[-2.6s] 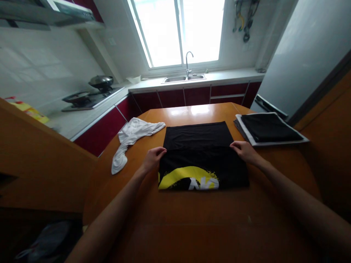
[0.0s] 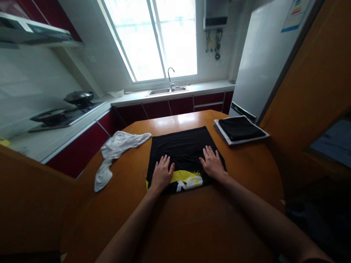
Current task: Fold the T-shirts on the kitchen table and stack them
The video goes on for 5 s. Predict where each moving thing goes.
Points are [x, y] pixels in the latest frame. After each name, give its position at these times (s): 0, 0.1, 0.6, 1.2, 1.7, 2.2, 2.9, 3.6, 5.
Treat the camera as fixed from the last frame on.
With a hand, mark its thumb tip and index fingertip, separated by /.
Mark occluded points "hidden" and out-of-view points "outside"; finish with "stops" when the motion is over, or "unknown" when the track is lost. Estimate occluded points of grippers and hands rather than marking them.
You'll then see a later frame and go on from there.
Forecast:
black T-shirt with yellow and white print: [184, 159] [184, 159] [184, 159] [184, 159] [184, 159] [184, 159] [184, 160] [182, 187] [185, 183]
left hand: [173, 164]/[171, 157] [171, 163]/[168, 156] [176, 167]/[172, 158] [168, 177]/[166, 167] [182, 187]/[177, 171] [170, 184]/[169, 169] [148, 201]/[157, 198] [135, 238]/[143, 234] [146, 186]/[147, 185]
right hand: [200, 158]/[203, 149] [203, 157]/[206, 149] [197, 162]/[198, 153] [197, 166]/[195, 157] [185, 182]/[184, 167] [195, 171]/[193, 158] [225, 180]/[219, 176] [235, 201]/[232, 202] [217, 166]/[217, 167]

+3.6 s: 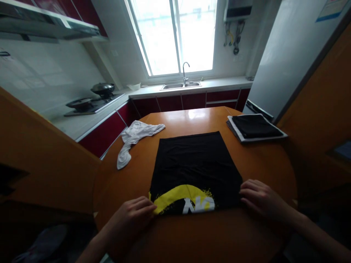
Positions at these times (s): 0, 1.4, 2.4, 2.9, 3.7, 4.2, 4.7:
left hand: [152, 208]/[157, 206] [160, 169]/[161, 168] [177, 182]/[173, 168] [157, 168]/[157, 167] [152, 167]/[156, 162] [161, 190]/[164, 174] [147, 216]/[158, 211]
right hand: [243, 192]/[240, 193] [227, 159]/[227, 161] [214, 173]/[215, 162] [235, 157]/[231, 159] [232, 158]/[230, 157] [231, 174]/[225, 162] [246, 199]/[237, 195]

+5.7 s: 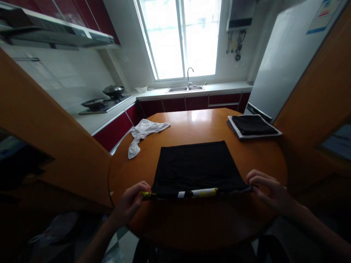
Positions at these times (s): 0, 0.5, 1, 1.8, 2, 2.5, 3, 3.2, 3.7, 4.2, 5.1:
black T-shirt with yellow and white print: [197, 171] [196, 164] stops
left hand: [144, 193]/[148, 194] [153, 155]/[155, 156] [166, 150]/[167, 150] [169, 148]/[170, 145] [187, 158]/[186, 150] [192, 157]/[190, 148] [192, 157]/[190, 149] [187, 154]/[185, 148] [157, 165]/[156, 167] [155, 171]/[156, 174] [158, 162]/[159, 165]
right hand: [253, 187]/[250, 189] [231, 144]/[229, 146] [220, 142]/[219, 144] [215, 142]/[215, 141] [201, 157]/[200, 149] [199, 155]/[199, 146] [208, 150]/[211, 143] unknown

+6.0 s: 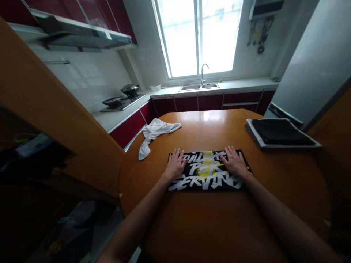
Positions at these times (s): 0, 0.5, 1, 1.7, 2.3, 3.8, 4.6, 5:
left hand: [188, 159]/[184, 151] [206, 162]/[205, 152] [210, 168]/[208, 158] [209, 167]/[207, 157] [175, 156]/[174, 153] [171, 165]/[168, 162] [174, 165]/[175, 157] [169, 166]/[169, 156]
right hand: [223, 155]/[226, 148] [211, 161]/[212, 151] [217, 159]/[219, 150] [223, 154]/[227, 146] [206, 166]/[205, 154] unknown

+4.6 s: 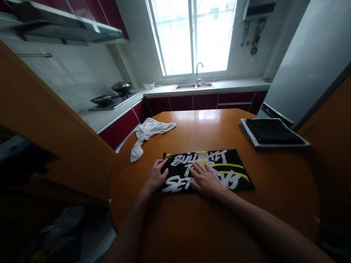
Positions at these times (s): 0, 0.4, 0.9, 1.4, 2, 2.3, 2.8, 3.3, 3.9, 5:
black T-shirt with yellow and white print: [203, 171] [198, 171] [199, 169] [213, 170] stops
left hand: [168, 167]/[169, 159] [162, 168]/[163, 157] [166, 159]/[167, 147] [214, 165]/[214, 150] [195, 157]/[199, 152] [206, 170]/[208, 160] [210, 174]/[212, 161] [209, 176]/[211, 162] [210, 176]/[211, 162] [213, 173]/[214, 161]
right hand: [190, 183]/[188, 168] [190, 180]/[188, 166] [198, 168]/[194, 161] [212, 152]/[207, 159] [219, 157]/[216, 158] [228, 159]/[227, 160] [231, 161]/[230, 158] [231, 162]/[230, 160] [221, 175]/[224, 160] [221, 166]/[222, 155]

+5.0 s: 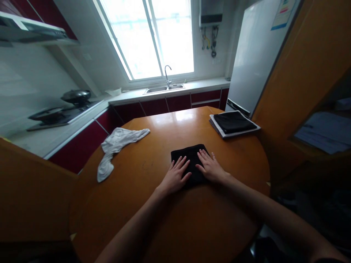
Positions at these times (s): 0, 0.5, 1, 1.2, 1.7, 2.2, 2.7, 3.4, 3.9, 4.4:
black T-shirt with yellow and white print: [192, 166] [192, 166] [192, 166] [192, 166] [192, 166] [193, 166] [192, 166] [229, 132] [243, 113] [234, 117]
left hand: [190, 171]/[190, 160] [186, 159]/[183, 150] [188, 172]/[188, 160] [191, 173]/[189, 160] [187, 167]/[186, 158] [182, 163]/[182, 157] [181, 163]/[182, 157] [215, 143]/[211, 137] [229, 123]/[223, 114] [223, 119]/[218, 111]
right hand: [196, 163]/[197, 152] [196, 152]/[198, 144] [193, 165]/[193, 155] [194, 162]/[193, 151] [203, 151]/[204, 147] [203, 153]/[209, 155] [200, 154]/[202, 153] [226, 115]/[225, 109] [250, 98]/[250, 94] [241, 105]/[242, 103]

